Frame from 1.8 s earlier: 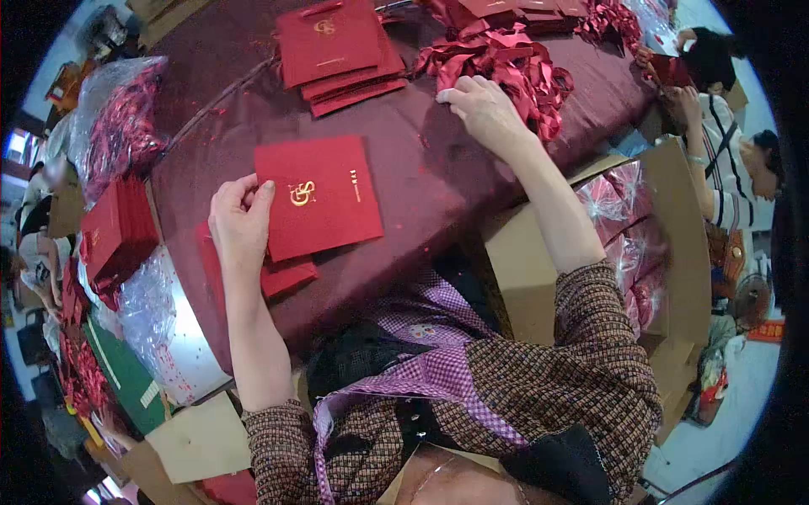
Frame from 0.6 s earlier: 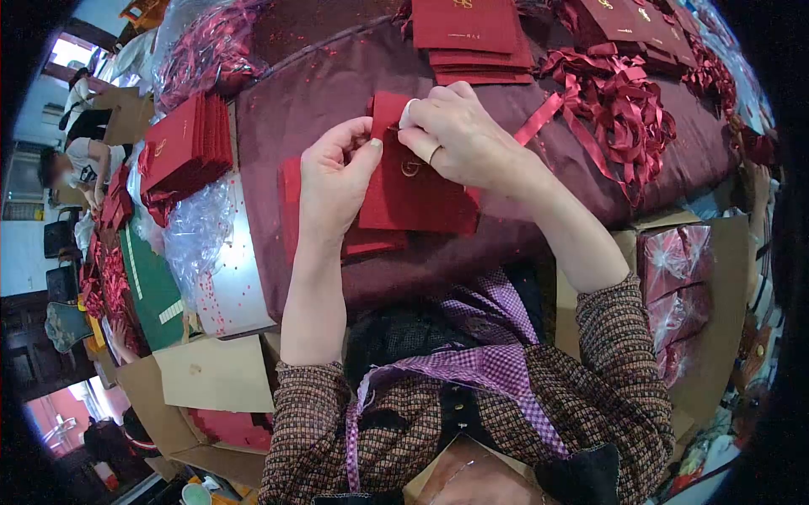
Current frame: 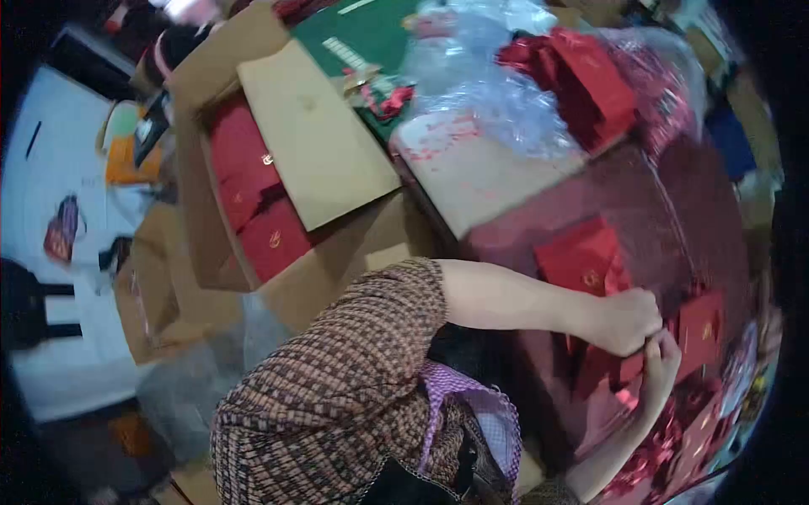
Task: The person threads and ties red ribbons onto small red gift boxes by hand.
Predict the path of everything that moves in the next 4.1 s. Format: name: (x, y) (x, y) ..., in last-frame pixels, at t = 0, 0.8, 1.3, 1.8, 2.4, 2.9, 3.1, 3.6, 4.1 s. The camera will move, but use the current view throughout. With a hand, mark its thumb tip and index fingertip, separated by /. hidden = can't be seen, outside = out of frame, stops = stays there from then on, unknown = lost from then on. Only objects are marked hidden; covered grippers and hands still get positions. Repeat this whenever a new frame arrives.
red paper gift bag with gold logo: (609, 366) (611, 385) (612, 392) (594, 384) (607, 378) (600, 360) (597, 341) (603, 345) (608, 350)
red satin ribbon: (628, 394) hidden hidden (618, 422) (643, 365) (614, 393) stops
left hand: (639, 341)/(635, 335) (642, 354)/(642, 351) (641, 358)/(643, 357) (641, 360)/(646, 359) (659, 289)/(659, 286) (625, 329)/(629, 323) (624, 308)/(623, 298) (625, 332)/(626, 308) (629, 333)/(630, 312)
right hand: (652, 339)/(653, 348) (653, 362)/(654, 368) (658, 367)/(679, 340) (641, 369)/(656, 358) (649, 381)/(653, 381) (647, 398)/(662, 390) (610, 440)/(614, 437) (602, 454)/(601, 458) (601, 450)/(601, 453)

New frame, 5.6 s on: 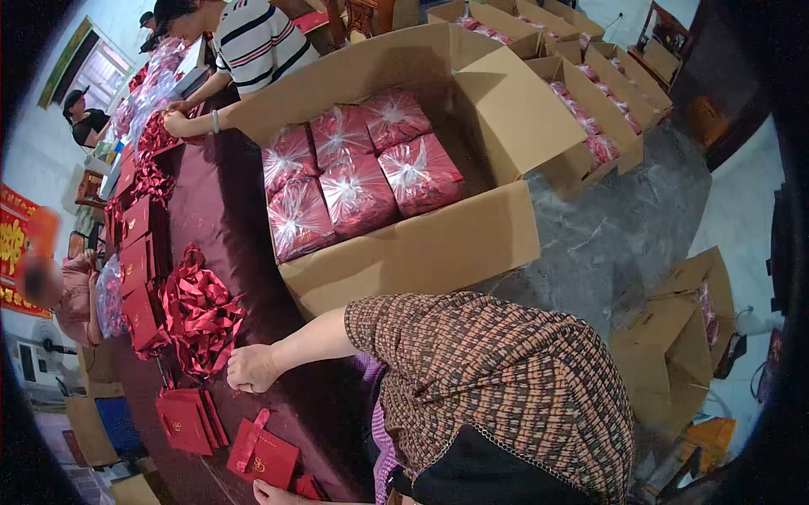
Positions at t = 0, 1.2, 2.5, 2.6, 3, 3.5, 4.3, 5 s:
red paper gift bag with gold logo: (263, 457) (264, 454) (258, 461) (257, 462) (256, 462) (253, 461) (254, 465) (248, 450)
red satin ribbon: (249, 442) (249, 442) (228, 483) (228, 485) (228, 481) (238, 467) (237, 466) (240, 460)
right hand: (244, 389)/(241, 387) (232, 383)/(225, 383) (242, 439)/(229, 449) (239, 444)/(226, 451) (214, 453)/(212, 451) (272, 470)/(266, 470) (260, 474)/(260, 466) (264, 471)/(266, 465)

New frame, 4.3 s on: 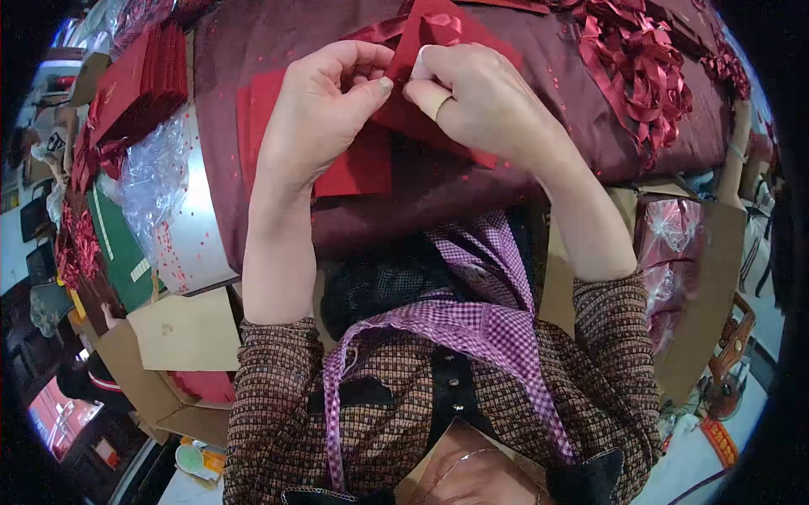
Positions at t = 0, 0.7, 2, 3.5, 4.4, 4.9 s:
red paper gift bag with gold logo: (445, 78) (429, 75) (450, 60) (465, 67) (482, 163) (508, 142)
red satin ribbon: (440, 28) (431, 32) (453, 30) (458, 23) (497, 160) (521, 65)
left hand: (391, 83)/(395, 60) (392, 88)/(401, 69) (402, 78)/(403, 56) (418, 84)/(429, 62) (437, 119)/(442, 120) (340, 32)/(342, 9)
right hand: (418, 84)/(433, 86) (427, 97)/(430, 98) (450, 94)/(461, 96) (465, 87)/(458, 88) (496, 116)/(500, 113) (576, 89)/(573, 93)

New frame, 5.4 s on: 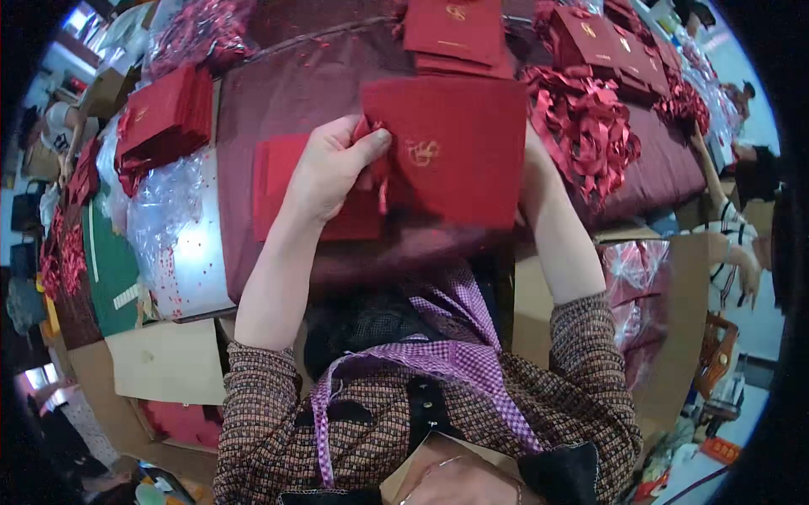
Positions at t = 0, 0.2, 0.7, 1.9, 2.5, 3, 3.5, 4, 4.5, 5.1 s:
red paper gift bag with gold logo: (446, 151) (445, 136) (465, 134) (460, 22) stops
red satin ribbon: (377, 164) (384, 162) (413, 126) outside stops
red paper gift bag with gold logo: (322, 189) (322, 189) (322, 189) (322, 189) (322, 189) (322, 189) (322, 185) (316, 179) (323, 190) (340, 254)
left hand: (384, 131)/(393, 131) (380, 131)/(389, 132) (345, 122)/(356, 112) (325, 103)/(339, 105) (298, 94)/(306, 92) (247, 93)/(250, 80) (273, 166)/(259, 163) (287, 185)/(277, 189) (291, 194)/(287, 201) (318, 254)/(311, 246)
right hand: (482, 97)/(448, 93) (521, 104)/(478, 91) (507, 116)/(485, 100) outside (538, 83)/(531, 65) (530, 106)/(538, 97) (506, 91)/(507, 83) (423, 153)/(422, 143) (432, 149)/(428, 138) (444, 151)/(439, 139)

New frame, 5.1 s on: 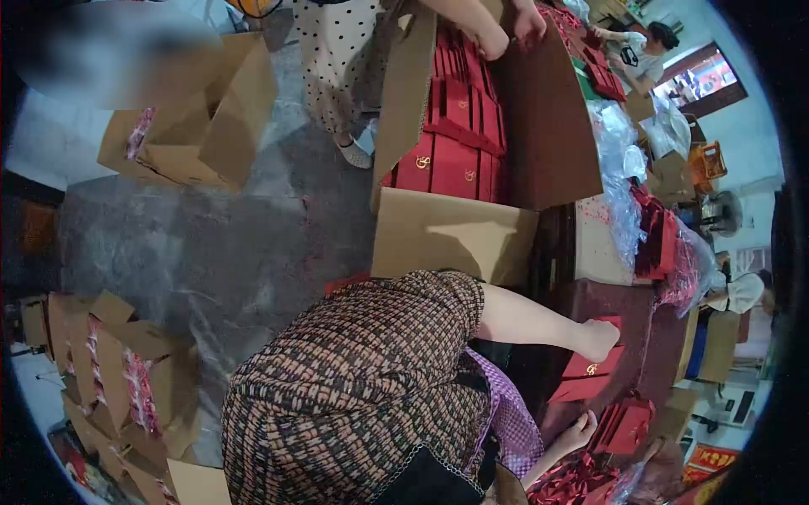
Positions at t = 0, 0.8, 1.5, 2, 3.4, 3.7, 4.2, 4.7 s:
red paper gift bag with gold logo: (590, 366) (590, 404) (588, 431) (593, 417) (589, 431) stops
red satin ribbon: hidden (568, 462) (558, 477) (553, 479) (539, 480) stops
left hand: (593, 352)/(594, 348) (600, 384)/(603, 380) (602, 413)/(608, 411) (613, 400)/(616, 400) (610, 395)/(608, 397) stops
right hand: (587, 416)/(590, 413) (597, 441)/(604, 438) (576, 436)/(582, 439) stops

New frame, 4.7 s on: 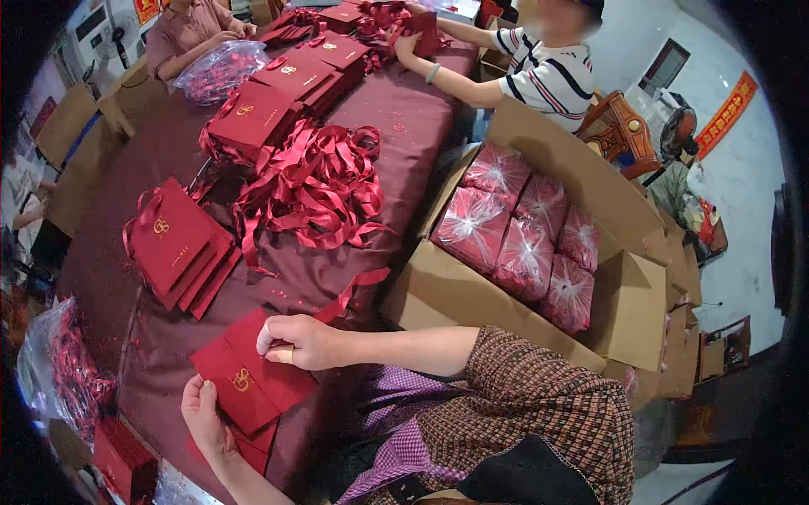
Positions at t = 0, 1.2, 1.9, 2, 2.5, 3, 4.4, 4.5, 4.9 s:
red paper gift bag with gold logo: (254, 370) (224, 375) (203, 381) (204, 381) (210, 380) (215, 376) (231, 386) stops
red satin ribbon: (344, 298) (284, 347) (235, 336) (233, 336) (233, 332) (232, 330) (195, 359) stops
left hand: (208, 382)/(208, 372) (196, 386)/(189, 370) (180, 393)/(172, 380) (183, 394)/(170, 381) (193, 393)/(176, 378) (189, 395)/(176, 377) (198, 398)/(195, 395) (193, 399)/(189, 397) (205, 396)/(198, 391)
right hand: (271, 357)/(267, 351) (216, 358)/(206, 354) (181, 376)/(176, 372) (181, 377)/(178, 372) (192, 373)/(188, 373) (186, 368)/(184, 362) (189, 345)/(184, 344) (186, 347)/(180, 346) (179, 342)/(175, 338)

